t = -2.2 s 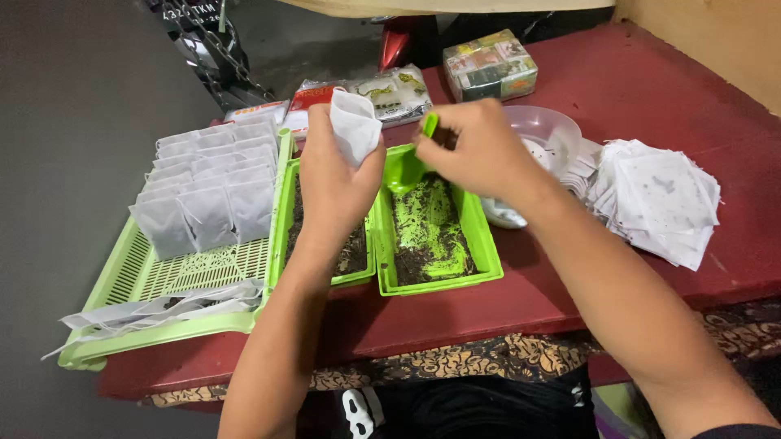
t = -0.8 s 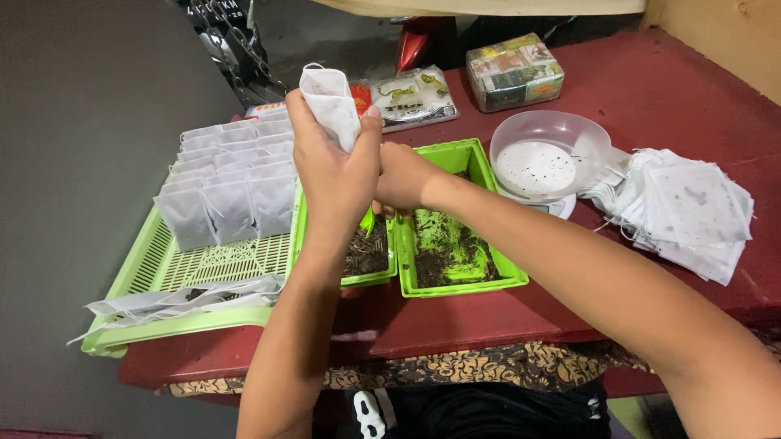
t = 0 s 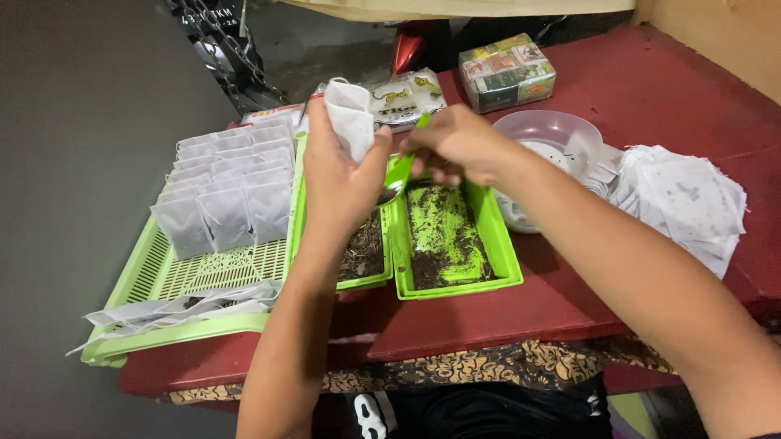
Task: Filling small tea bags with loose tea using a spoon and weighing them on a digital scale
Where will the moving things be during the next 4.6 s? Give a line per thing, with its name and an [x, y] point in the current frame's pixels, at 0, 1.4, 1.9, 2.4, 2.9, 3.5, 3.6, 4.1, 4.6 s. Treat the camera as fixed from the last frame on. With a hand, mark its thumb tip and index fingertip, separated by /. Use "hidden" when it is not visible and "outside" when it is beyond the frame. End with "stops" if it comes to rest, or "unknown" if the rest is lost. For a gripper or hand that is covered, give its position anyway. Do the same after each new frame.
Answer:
green plastic spoon: [403, 165] [454, 93] [452, 175] [427, 231] [466, 211] [430, 248] [427, 243] [424, 226] [488, 112]
white drawstring tea bag: [350, 123] [398, 148] [390, 142] [391, 141] [390, 140] [388, 139] [388, 138] [386, 136] [412, 157]
left hand: [378, 135]/[350, 105] [417, 161]/[390, 140] [411, 156]/[384, 129] [411, 154]/[382, 128] [412, 155]/[384, 127] [411, 151]/[380, 125] [410, 149]/[380, 125] [408, 149]/[380, 125] [424, 181]/[404, 156]
right hand: [406, 137]/[407, 153] [471, 87]/[460, 77] [453, 167]/[459, 178] [430, 215]/[430, 221] [449, 183]/[465, 191] [407, 213]/[421, 223] [405, 213]/[421, 225] [408, 187]/[417, 204] [499, 66]/[494, 85]

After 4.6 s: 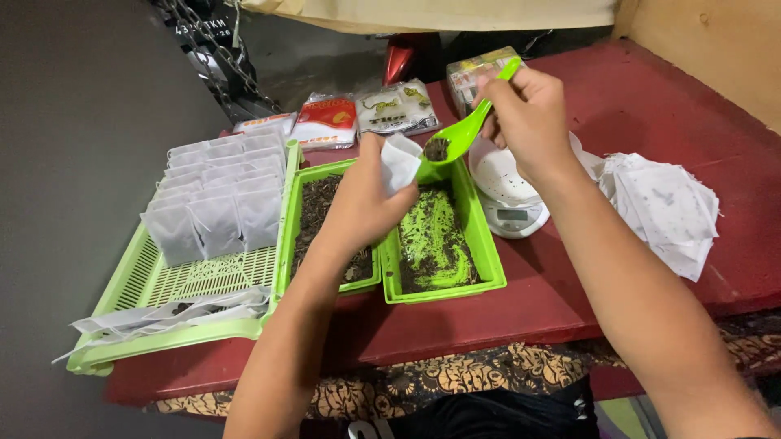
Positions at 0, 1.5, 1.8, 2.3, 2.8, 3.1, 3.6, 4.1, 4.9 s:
green plastic spoon: [470, 123] [466, 67] [460, 133] [437, 253] stops
white drawstring tea bag: [399, 166] [404, 169] [388, 157] [379, 155] [402, 155] [415, 136] [406, 142] [398, 102] [406, 92]
left hand: [410, 189]/[391, 165] [423, 190]/[395, 164] [413, 172]/[383, 149] [409, 166]/[373, 141] [435, 190]/[387, 144] [407, 151]/[397, 153] [380, 138]/[382, 148] [384, 128]/[387, 131] [398, 140]/[401, 156]
right hand: [481, 80]/[476, 98] [504, 59]/[486, 54] [463, 91]/[467, 104] [415, 170]/[437, 185] [423, 149]/[420, 147] [442, 113]/[439, 111] [430, 123]/[427, 110] [431, 124]/[427, 129] [444, 114]/[441, 117]

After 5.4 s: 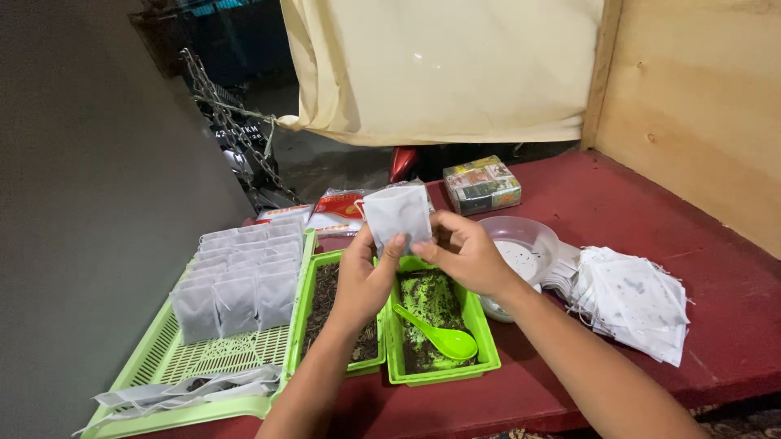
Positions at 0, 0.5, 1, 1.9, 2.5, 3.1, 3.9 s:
white drawstring tea bag: [398, 218] [398, 220] [412, 208] [394, 209] [392, 214] [407, 220] [405, 219]
right hand: [410, 246]/[410, 231] [410, 248]/[407, 238] [423, 234]/[418, 218] [419, 239]/[424, 247] [414, 241]/[419, 252] [417, 239]/[409, 228] [418, 238]/[413, 226]

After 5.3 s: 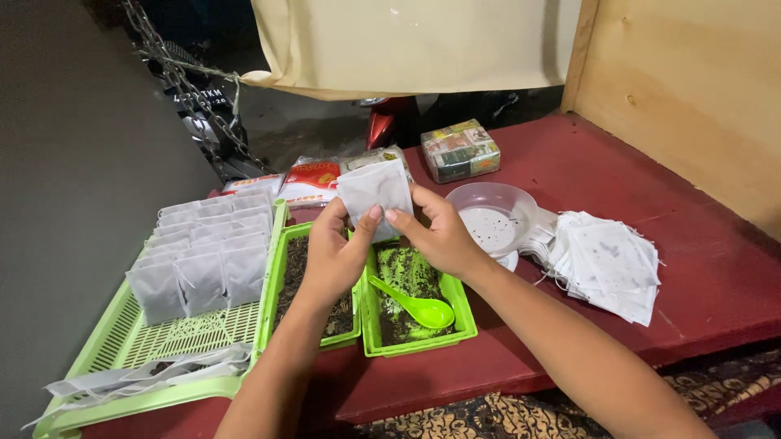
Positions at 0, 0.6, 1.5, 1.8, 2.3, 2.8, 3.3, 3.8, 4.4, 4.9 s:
green plastic spoon: [412, 304] [412, 304] [412, 304] [412, 304] [412, 304] [412, 304] [412, 304] [406, 299] [348, 235] [324, 242]
white drawstring tea bag: [376, 198] [380, 197] [380, 201] [379, 205] [380, 209] [374, 218] [357, 205] [339, 199] [283, 181] [277, 181]
left hand: [379, 204]/[377, 210] [375, 201]/[377, 204] [386, 210]/[379, 207] [384, 206]/[377, 208] [382, 205]/[379, 204] [402, 241]/[409, 217] [381, 228]/[384, 215] [370, 212]/[364, 216] [321, 201]/[313, 179] [312, 201]/[301, 179]
right hand: [387, 209]/[377, 196] [386, 206]/[382, 200] [388, 204]/[391, 209] [384, 207]/[388, 212] [392, 200]/[397, 204] [384, 216]/[384, 205] [376, 271]/[376, 257] [370, 285]/[368, 271] [352, 224]/[357, 215] [328, 228]/[327, 221]

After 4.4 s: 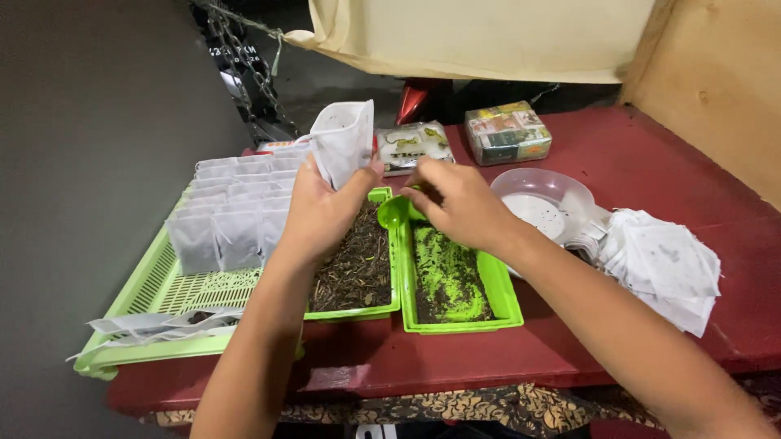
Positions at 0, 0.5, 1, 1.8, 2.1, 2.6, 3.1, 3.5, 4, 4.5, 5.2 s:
green plastic spoon: [399, 209] [370, 213] [359, 237] [364, 245] [359, 272] [344, 263] [353, 275] [354, 269] [353, 267] [360, 270] [416, 227]
white drawstring tea bag: [343, 144] [337, 143] [335, 149] [334, 147] [338, 149] [343, 150] [345, 152] [344, 153] [340, 153] [335, 153] [369, 169]
left hand: [380, 170]/[373, 145] [370, 168]/[361, 143] [368, 168]/[355, 154] [365, 171]/[356, 155] [367, 172]/[359, 156] [372, 174]/[357, 156] [370, 175]/[358, 153] [373, 175]/[360, 162] [372, 175]/[358, 162] [365, 174]/[353, 160] [386, 190]/[377, 167]
right hand: [403, 198]/[409, 188] [374, 199]/[374, 191] [373, 217]/[386, 214] [376, 263]/[373, 259] [374, 276]/[368, 275] [357, 276]/[354, 271] [367, 255]/[373, 260] [365, 247]/[364, 245] [356, 231]/[358, 239] [363, 238]/[367, 245] [436, 186]/[429, 195]

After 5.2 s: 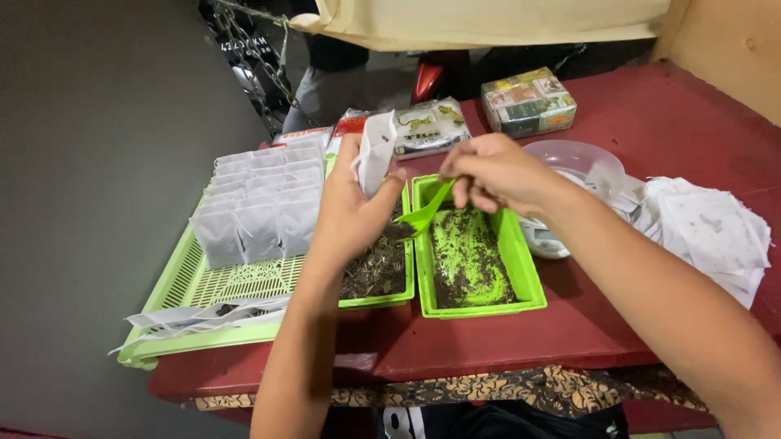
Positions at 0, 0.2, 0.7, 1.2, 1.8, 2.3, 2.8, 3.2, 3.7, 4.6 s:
green plastic spoon: [430, 211] [460, 188] [548, 146] [532, 151] [518, 158] [509, 164] [509, 160] [538, 130] [549, 126] [468, 237]
white drawstring tea bag: [376, 154] [391, 160] [454, 151] [460, 187] [462, 189] [463, 188] [461, 186] [457, 180] [442, 153] [436, 153]
left hand: [395, 174]/[385, 152] [411, 176]/[397, 149] [449, 182]/[436, 144] [449, 211]/[444, 178] [452, 211]/[444, 183] [454, 213]/[447, 183] [453, 212]/[445, 181] [454, 205]/[439, 179] [468, 163]/[453, 158] [409, 121]/[447, 142]
right hand: [448, 167]/[442, 177] [488, 141]/[484, 148] [582, 69]/[575, 90] [554, 85]/[553, 104] [537, 96]/[534, 113] [529, 101]/[525, 118] [531, 96]/[528, 116] [578, 60]/[570, 86] [596, 50]/[584, 80] [489, 147]/[473, 154]

